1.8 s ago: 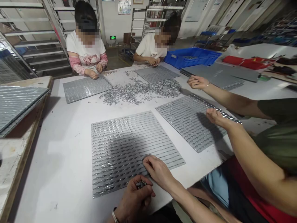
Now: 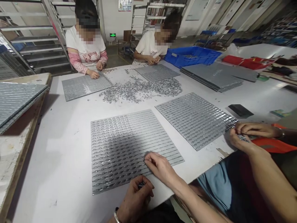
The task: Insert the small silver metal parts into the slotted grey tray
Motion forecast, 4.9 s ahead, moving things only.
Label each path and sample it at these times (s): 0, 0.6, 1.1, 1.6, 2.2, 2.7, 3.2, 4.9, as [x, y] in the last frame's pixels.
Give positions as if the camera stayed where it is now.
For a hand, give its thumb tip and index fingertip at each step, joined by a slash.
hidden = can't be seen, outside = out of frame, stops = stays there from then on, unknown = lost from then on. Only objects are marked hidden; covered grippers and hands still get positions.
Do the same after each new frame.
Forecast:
handful of small silver metal parts: [141, 185] [142, 184] [143, 194] [146, 196] [149, 198] [149, 196] hidden hidden
left hand: [153, 183]/[149, 190] [153, 183]/[149, 188] [145, 174]/[151, 187] unknown
right hand: [147, 160]/[146, 162] [145, 159]/[145, 163] [146, 163]/[145, 165] [153, 191]/[152, 195] [149, 168]/[146, 171] [148, 166]/[144, 169] [154, 192]/[149, 197] [249, 124]/[232, 135]

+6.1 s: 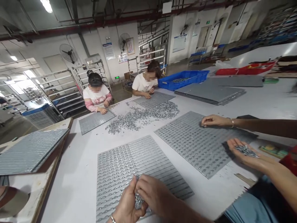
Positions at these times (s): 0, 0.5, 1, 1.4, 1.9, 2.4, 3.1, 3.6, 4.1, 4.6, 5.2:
handful of small silver metal parts: [138, 200] [127, 166] [119, 158] [119, 157] [121, 157] [124, 156] [123, 156] [124, 156] [124, 157] [124, 158] [126, 159]
left hand: [137, 174]/[143, 188] [129, 157]/[131, 158] [121, 148]/[122, 151] [123, 150]/[121, 151] [125, 148]/[123, 150] [127, 148]/[125, 151] [126, 150]/[124, 151] [127, 148]/[127, 151] [126, 151]/[126, 150] [127, 150]/[126, 151] [129, 152]/[129, 153]
right hand: [142, 188]/[143, 197] [139, 150]/[136, 153] [136, 144]/[134, 145] [132, 145]/[131, 146] [133, 144]/[131, 146] [127, 147]/[128, 149] [133, 146]/[132, 147] [129, 147]/[130, 149] [135, 146]/[134, 150] [133, 145]/[133, 145] [135, 148]/[136, 151]

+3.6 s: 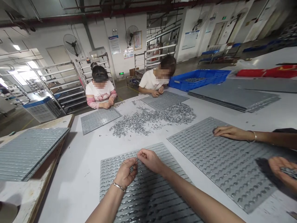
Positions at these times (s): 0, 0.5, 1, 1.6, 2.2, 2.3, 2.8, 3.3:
handful of small silver metal parts: [132, 168] [131, 167] [131, 169] [135, 171] [133, 172] [133, 172] [136, 174] [134, 174]
right hand: [138, 156]/[139, 159] [143, 154]/[143, 158] [142, 153]/[141, 153] [145, 157]/[146, 162] [145, 156]/[143, 155] [145, 156]/[143, 154] [140, 166]/[141, 168] [146, 162]/[145, 164]

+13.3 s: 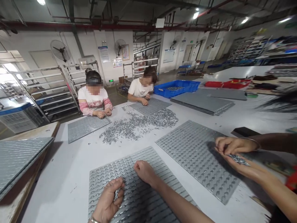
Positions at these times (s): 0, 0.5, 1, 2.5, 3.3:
handful of small silver metal parts: [116, 194] [124, 188] hidden [135, 203] [128, 207]
left hand: [123, 180]/[120, 183] [131, 175]/[127, 178] unknown
right hand: [137, 166]/[135, 170] [133, 169]/[135, 175] [139, 168]/[139, 173] [143, 200]/[143, 204] [139, 172]/[138, 175]

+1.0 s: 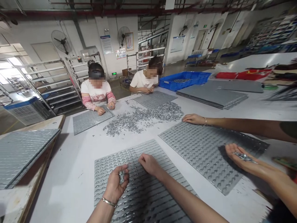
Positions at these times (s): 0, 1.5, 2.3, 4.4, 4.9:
handful of small silver metal parts: hidden [137, 188] [130, 192] hidden hidden
right hand: [141, 158]/[141, 163] [144, 186]/[144, 190] [142, 162]/[140, 165] unknown

